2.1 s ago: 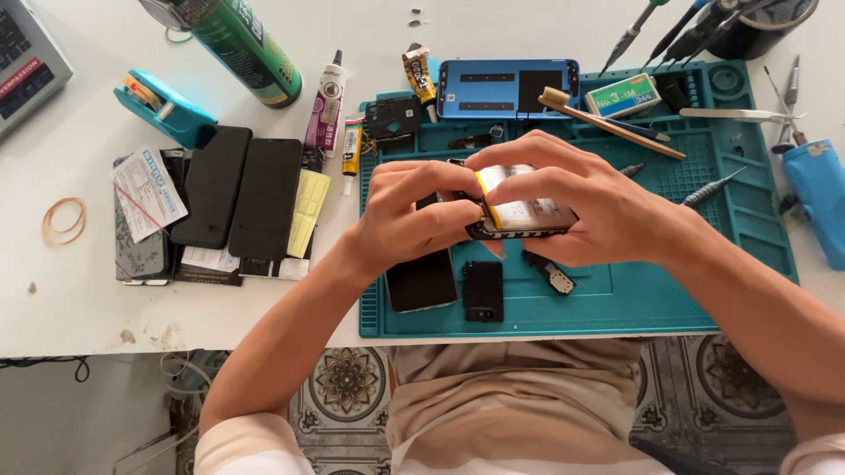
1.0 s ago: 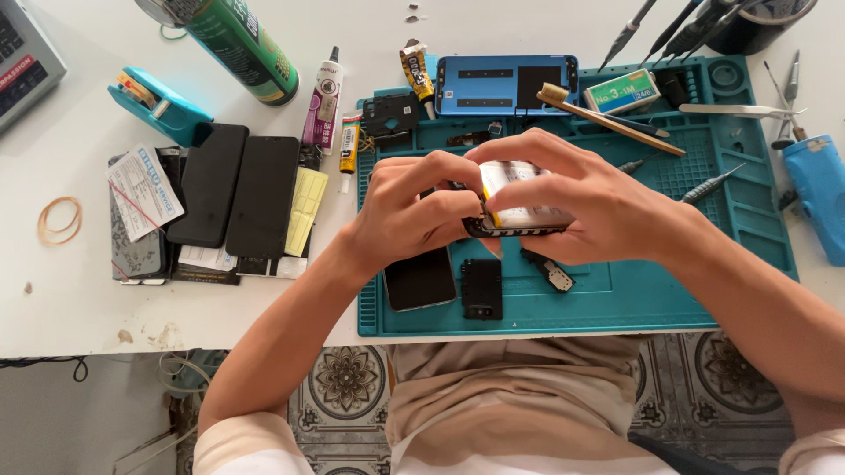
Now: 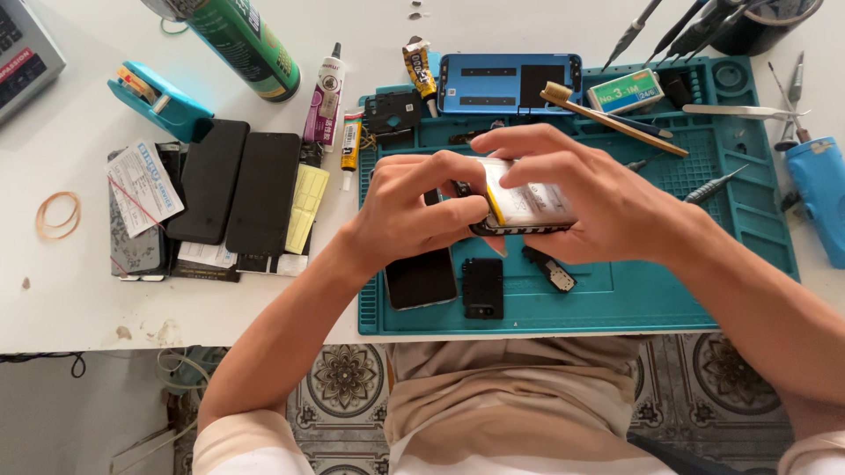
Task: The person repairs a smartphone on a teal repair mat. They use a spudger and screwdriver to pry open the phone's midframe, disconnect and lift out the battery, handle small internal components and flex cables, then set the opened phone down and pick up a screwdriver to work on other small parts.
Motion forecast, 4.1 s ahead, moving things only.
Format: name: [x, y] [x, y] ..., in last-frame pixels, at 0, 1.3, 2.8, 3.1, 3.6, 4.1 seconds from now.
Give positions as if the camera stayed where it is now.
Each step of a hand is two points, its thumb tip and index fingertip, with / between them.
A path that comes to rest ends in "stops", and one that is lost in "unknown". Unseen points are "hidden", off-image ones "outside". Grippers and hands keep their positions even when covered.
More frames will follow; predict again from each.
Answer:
opened smartphone with exposed battery: [510, 197] [511, 197] [479, 96] [427, 68] [450, 76] [466, 93]
narrow black bottom cover with white sticker: hidden hidden [475, 208] [475, 208] [487, 175] [486, 169]
left hand: [492, 226]/[482, 207] [488, 217]/[474, 208] [440, 130]/[460, 55] [389, 62]/[447, 27] [416, 92]/[433, 28] [438, 126]/[443, 61]
right hand: [518, 241]/[505, 178] [533, 242]/[506, 172] [542, 113]/[629, 20] [510, 174]/[523, 164] [492, 187]/[491, 171] [492, 172]/[482, 157]

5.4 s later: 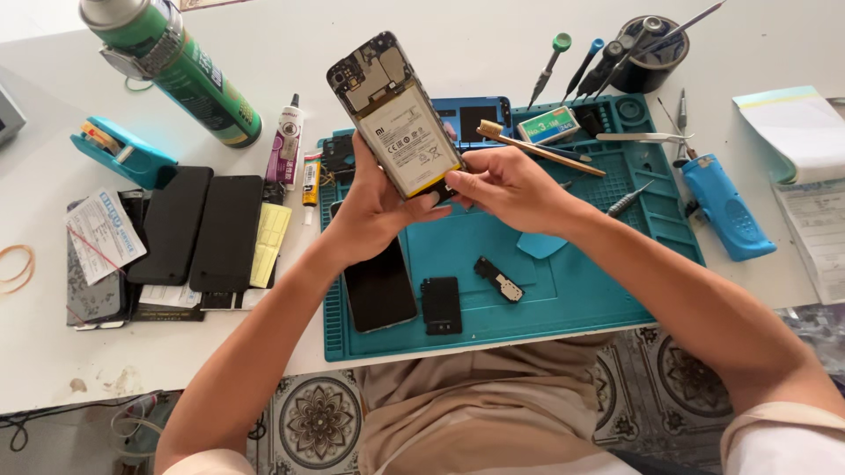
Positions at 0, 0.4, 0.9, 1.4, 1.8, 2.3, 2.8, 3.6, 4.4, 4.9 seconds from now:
opened smartphone with exposed battery: [399, 124] [400, 115] [425, 139] [424, 137] [417, 163] [409, 155] [427, 181] [442, 213] [441, 223] [393, 173]
narrow black bottom cover with white sticker: [437, 191] [444, 182] [439, 198] [434, 215] [429, 228] [430, 218] [436, 247] [436, 279] [449, 284] [429, 229]
black rectangular motherboard cover: [441, 305] [441, 305] [441, 305] [441, 305] [441, 305] [451, 308] [473, 134] [444, 164] [434, 176] [362, 126]
left hand: [428, 195]/[396, 116] [430, 190]/[394, 123] [452, 214]/[415, 133] [444, 196]/[420, 134] [411, 153]/[411, 139] [395, 146]/[403, 135] [388, 147]/[418, 151] [420, 170]/[446, 173] [430, 176]/[449, 180] [344, 126]/[378, 137]
right hand: [452, 177]/[444, 188] [459, 176]/[472, 189] [450, 205]/[446, 197] [450, 192]/[445, 195] [452, 221]/[467, 235] [463, 333]/[439, 277] [494, 130]/[494, 108] [460, 169]/[460, 146] [455, 174]/[482, 191] [504, 306]/[522, 277]

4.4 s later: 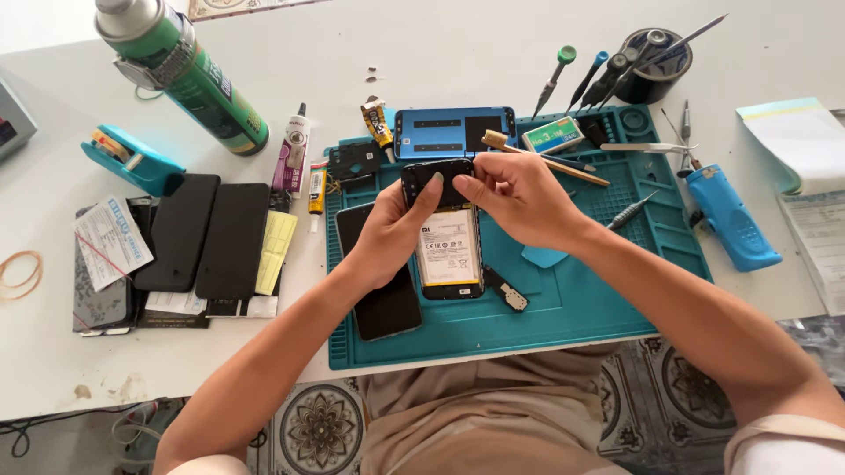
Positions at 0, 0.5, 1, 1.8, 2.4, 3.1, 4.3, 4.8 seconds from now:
opened smartphone with exposed battery: [445, 230] [397, 179] [419, 186] [491, 282] [506, 293] [532, 293] [523, 294] [523, 294]
narrow black bottom cover with white sticker: [453, 290] [433, 236] [454, 239] [515, 262] [563, 281] [588, 285] stops
black rectangular motherboard cover: [438, 183] [368, 133] [387, 141] [447, 286] [457, 304] [483, 301] [473, 301] [473, 301]
black and silver speaker module: [506, 289] [500, 286] [544, 180] [556, 185] [556, 185] [556, 185] [556, 185] [469, 210]
dark gray precision screwdriver: [543, 206] [543, 206] [543, 206] [543, 206] [543, 206] [543, 206] [524, 174] [526, 161]
light blue plastic pry card: [544, 255] [544, 255] [544, 255] [555, 243] [560, 237] [588, 220] stops
left hand: [434, 183]/[453, 187] [350, 133]/[383, 144] [347, 135]/[410, 145] [456, 336]/[477, 240] [468, 340]/[473, 265] [498, 335]/[496, 264] [478, 250]/[488, 216] [470, 224]/[468, 203]
right hand: [459, 181]/[486, 198] [508, 314]/[526, 285] [547, 207]/[573, 183] [536, 319]/[496, 251] [560, 252]/[551, 218] [598, 194]/[597, 172] [528, 177]/[520, 161] [524, 164]/[524, 146]

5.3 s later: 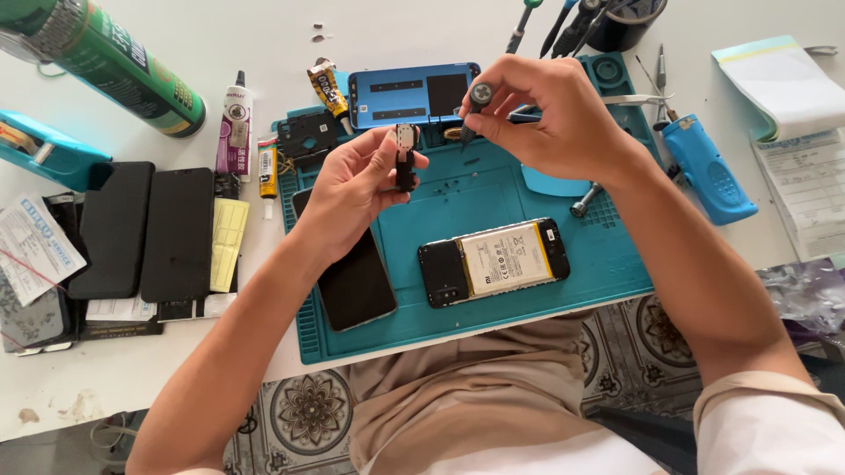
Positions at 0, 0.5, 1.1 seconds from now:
dark gray precision screwdriver: [474, 115] [470, 117] [465, 133]
left hand: [391, 141]/[413, 144] [388, 157]/[373, 157] [396, 178]/[386, 160]
right hand: [469, 120]/[473, 103] [466, 126]/[470, 110] [463, 145]/[467, 127]

